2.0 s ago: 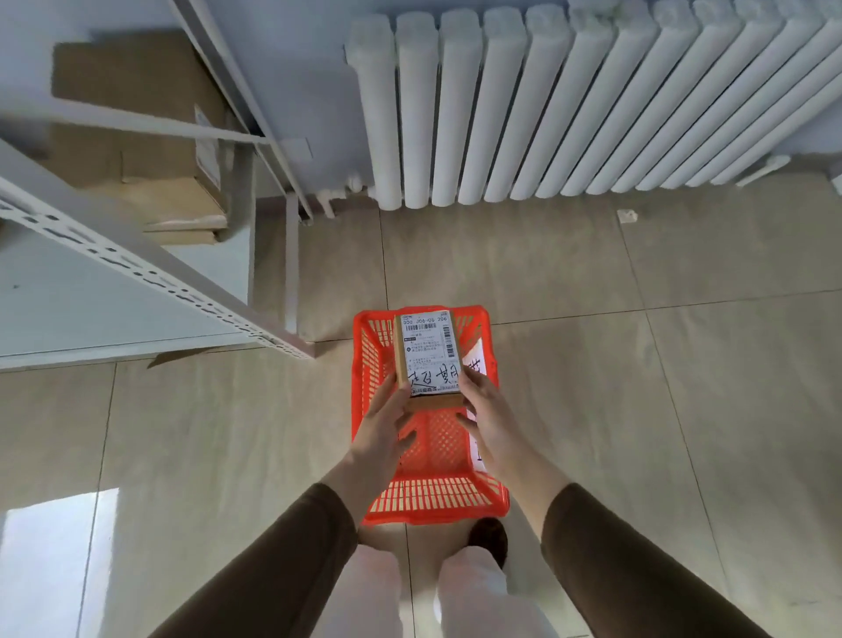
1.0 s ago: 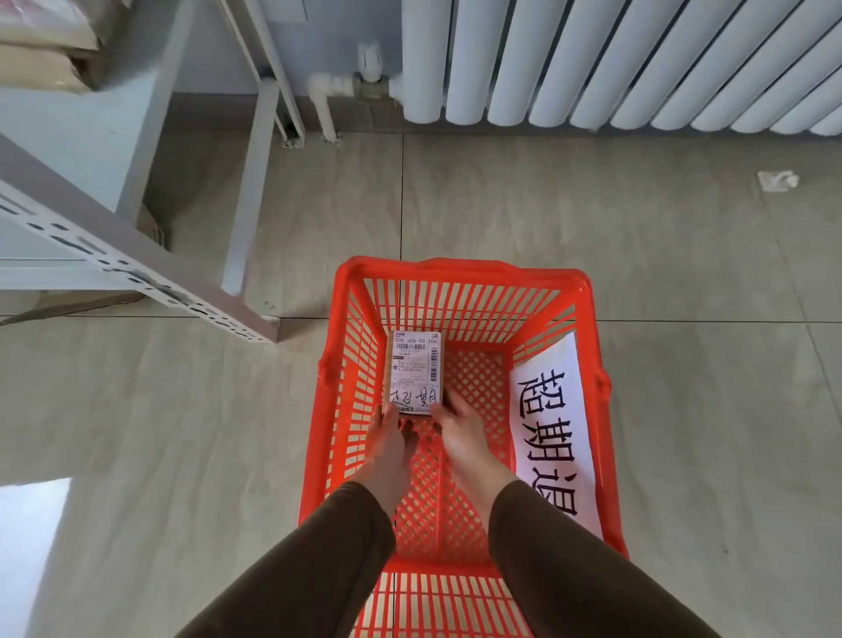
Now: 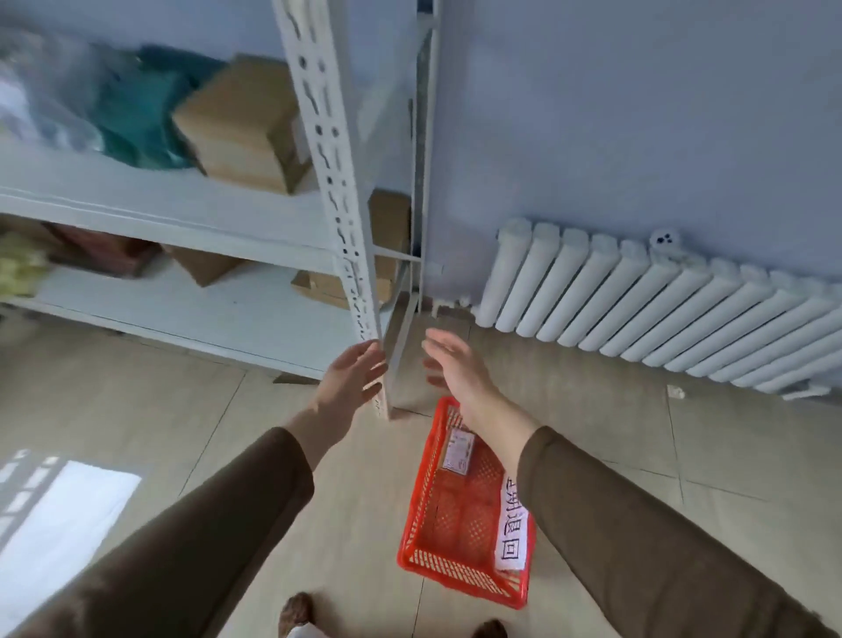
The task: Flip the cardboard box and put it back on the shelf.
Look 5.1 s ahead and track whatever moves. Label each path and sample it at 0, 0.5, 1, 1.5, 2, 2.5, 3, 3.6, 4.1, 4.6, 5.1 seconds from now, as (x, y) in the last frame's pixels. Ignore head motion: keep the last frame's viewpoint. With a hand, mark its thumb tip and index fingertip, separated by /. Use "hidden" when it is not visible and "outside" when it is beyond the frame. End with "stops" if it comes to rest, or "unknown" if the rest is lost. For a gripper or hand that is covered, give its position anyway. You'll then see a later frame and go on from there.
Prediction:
medium brown cardboard box: (245, 125) (245, 125) (245, 125) (246, 111) (228, 92) (27, 90) outside outside outside outside (25, 96)
left hand: (380, 347)/(386, 347) outside/(17, 160) (50, 47)/(80, 51) (177, 78)/(194, 93) (160, 74)/(190, 86) outside outside outside outside outside outside
right hand: (425, 345)/(421, 335) (79, 152)/(89, 146) (148, 37)/(206, 37) (230, 71)/(295, 107) (198, 73)/(236, 92) outside/(77, 118) outside outside outside outside outside

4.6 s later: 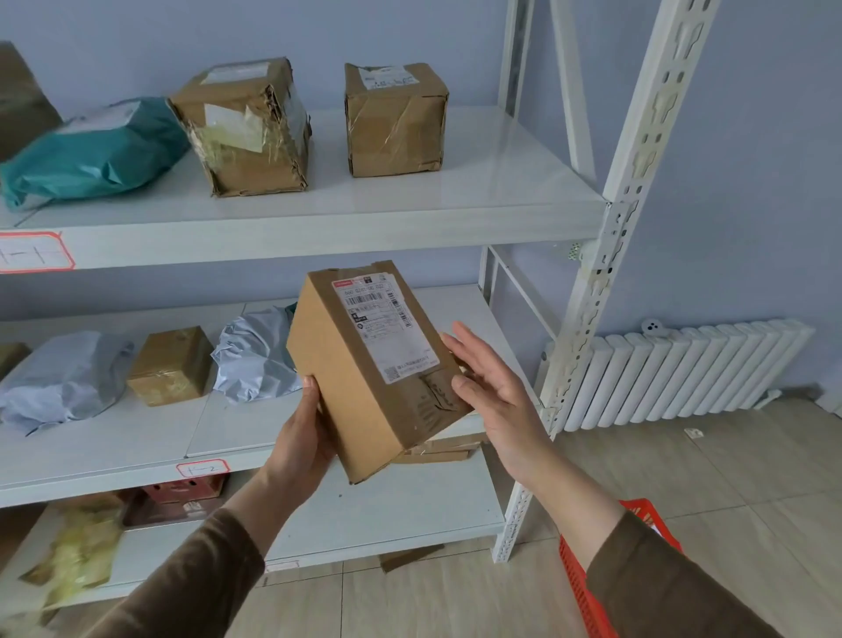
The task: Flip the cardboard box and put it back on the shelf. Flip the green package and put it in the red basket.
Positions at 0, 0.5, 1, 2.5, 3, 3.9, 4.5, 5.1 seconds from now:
medium brown cardboard box: (376, 367) (418, 368) (448, 323) (456, 321) stops
long green plastic package: (291, 313) (291, 313) (291, 313) (315, 320) (315, 323) (346, 363) (352, 376) (410, 386)
left hand: (314, 377)/(344, 371) (376, 377)/(374, 363) (439, 332)/(436, 327) (336, 355)/(335, 357) (331, 376)/(324, 367) (333, 401)/(368, 399) (326, 408)/(369, 419) (388, 414)/(392, 388)
right hand: (453, 381)/(453, 330) (455, 374)/(438, 368) (472, 317)/(470, 330) (355, 350)/(369, 344) (355, 353)/(367, 354) (350, 456)/(378, 390) (388, 405)/(382, 394) (441, 417)/(445, 405)

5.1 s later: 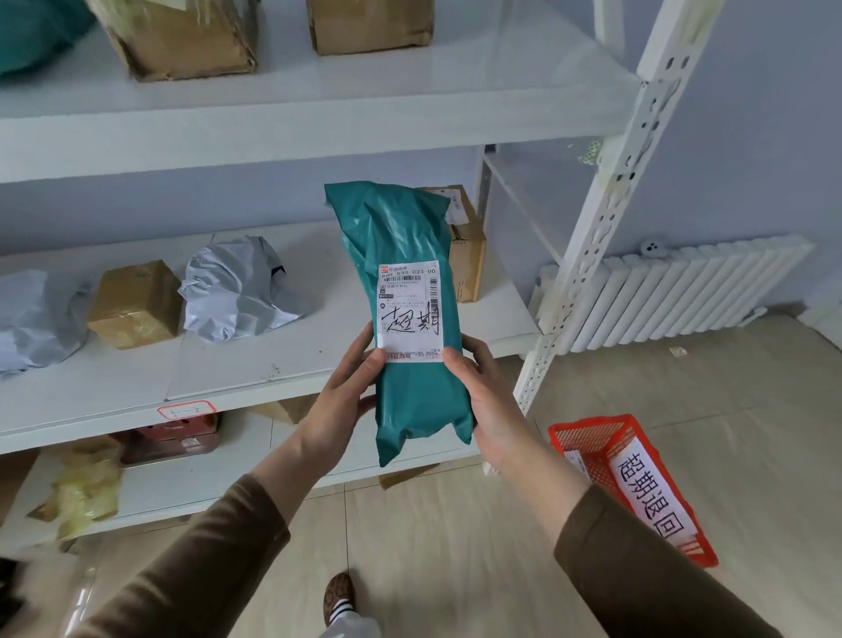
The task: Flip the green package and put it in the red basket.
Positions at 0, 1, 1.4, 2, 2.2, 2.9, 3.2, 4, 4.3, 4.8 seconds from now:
long green plastic package: (408, 320) (736, 397) (819, 425) (717, 413) (679, 432) (612, 465) stops
left hand: (383, 350)/(385, 321) (731, 460)/(711, 397) (816, 478)/(779, 447) (732, 459)/(702, 441) (695, 474)/(670, 458) (618, 489)/(607, 484) (613, 490)/(606, 493) (617, 493)/(607, 497) (630, 479)/(618, 485) (660, 418)/(655, 412)
right hand: (442, 352)/(445, 339) (774, 455)/(764, 434) outside (748, 447)/(739, 444) (707, 464)/(699, 459) (626, 480)/(621, 478) (618, 481)/(618, 482) (628, 491)/(630, 485) (651, 477)/(646, 473) (696, 403)/(684, 400)

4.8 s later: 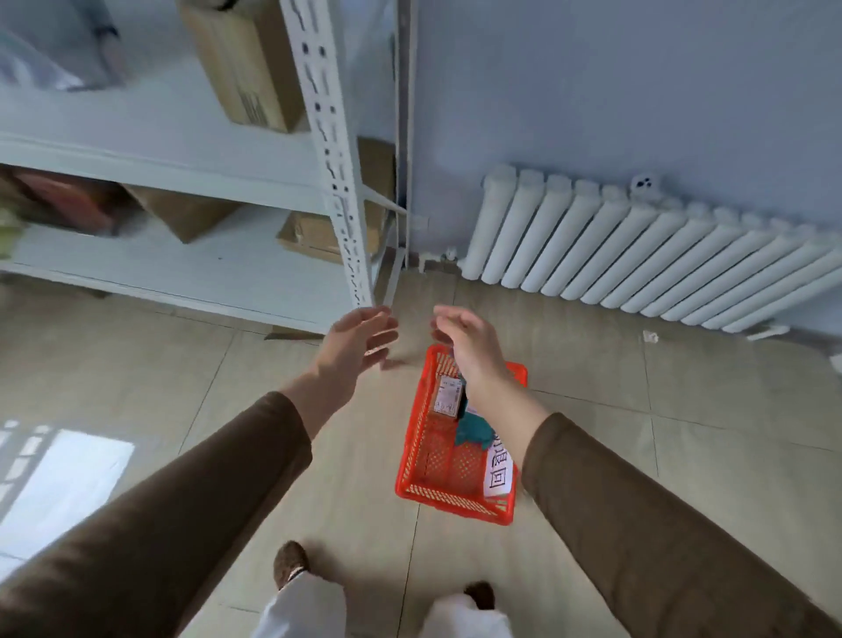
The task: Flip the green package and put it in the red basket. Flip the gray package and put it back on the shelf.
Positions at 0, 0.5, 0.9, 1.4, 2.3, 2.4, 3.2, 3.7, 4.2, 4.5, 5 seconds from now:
crumpled gray plastic package: (55, 43) (55, 43) (55, 43) (42, 37) (53, 87) (36, 86) outside outside outside outside outside
left hand: (383, 322)/(390, 317) outside outside outside outside outside outside outside outside outside outside
right hand: (438, 323)/(429, 315) outside outside outside outside outside outside outside outside outside outside

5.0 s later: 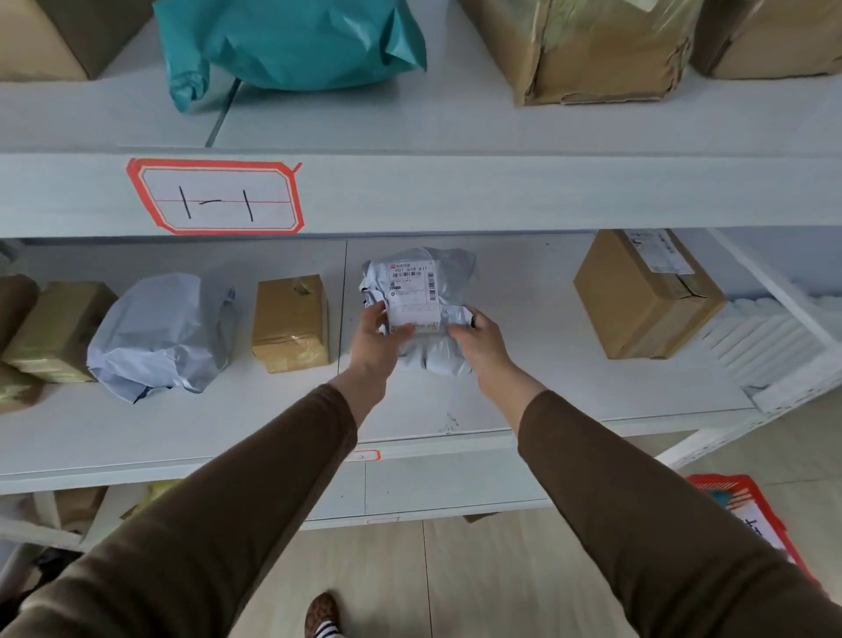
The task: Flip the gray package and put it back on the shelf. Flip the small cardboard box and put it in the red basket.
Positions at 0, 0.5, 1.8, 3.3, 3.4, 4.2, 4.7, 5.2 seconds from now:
small taped cardboard box: (291, 322) (291, 322) (314, 348) (345, 407) (364, 398) (345, 427) (392, 387) (497, 402)
left hand: (410, 332)/(392, 306) (403, 318)/(379, 299) (302, 395)/(260, 362) (290, 454)/(288, 413) (281, 458)/(294, 399) (288, 402)/(323, 374) (293, 339)/(311, 313) (483, 451)/(454, 384)
right hand: (453, 335)/(444, 315) (460, 311)/(478, 278) (361, 367)/(341, 365) (401, 405)/(385, 391) (401, 422)/(407, 385) (400, 409)/(425, 347) (429, 423)/(423, 393) (514, 450)/(526, 428)

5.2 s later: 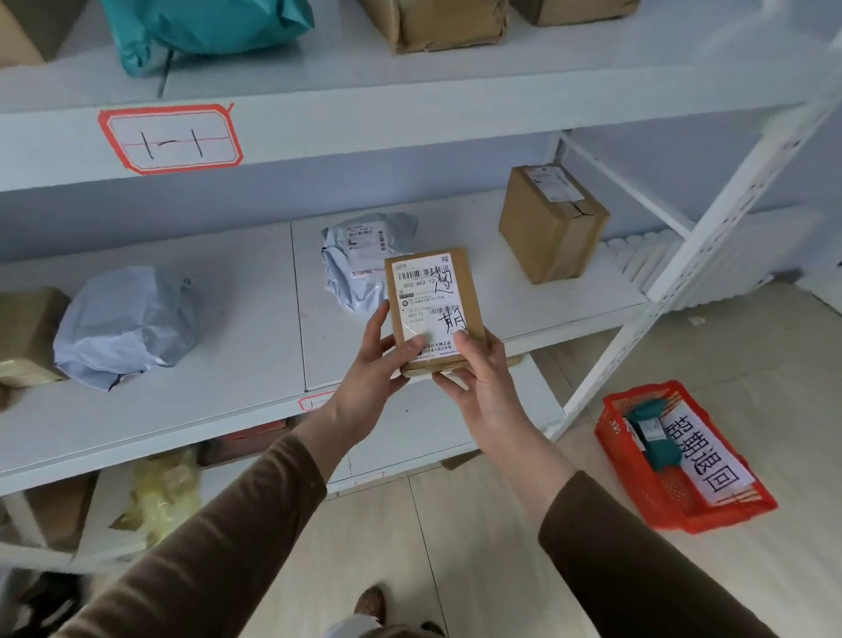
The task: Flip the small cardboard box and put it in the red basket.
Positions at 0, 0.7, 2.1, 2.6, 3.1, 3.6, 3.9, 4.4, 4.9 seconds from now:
small taped cardboard box: (434, 310) (618, 355) outside (802, 438) (705, 471) (669, 477) (663, 479) (680, 484) (680, 484)
left hand: (424, 340)/(397, 300) (600, 374)/(577, 340) outside/(830, 389) (791, 455)/(758, 446) (698, 485)/(680, 479) (660, 489)/(644, 485) (660, 494)/(640, 490) (674, 493)/(653, 488) (746, 441)/(719, 440)
right hand: (448, 336)/(461, 328) (640, 386)/(636, 380) outside (812, 444)/(797, 445) (715, 477)/(706, 479) (679, 488)/(670, 485) (675, 491)/(666, 486) (685, 491)/(676, 489) (769, 431)/(756, 432)

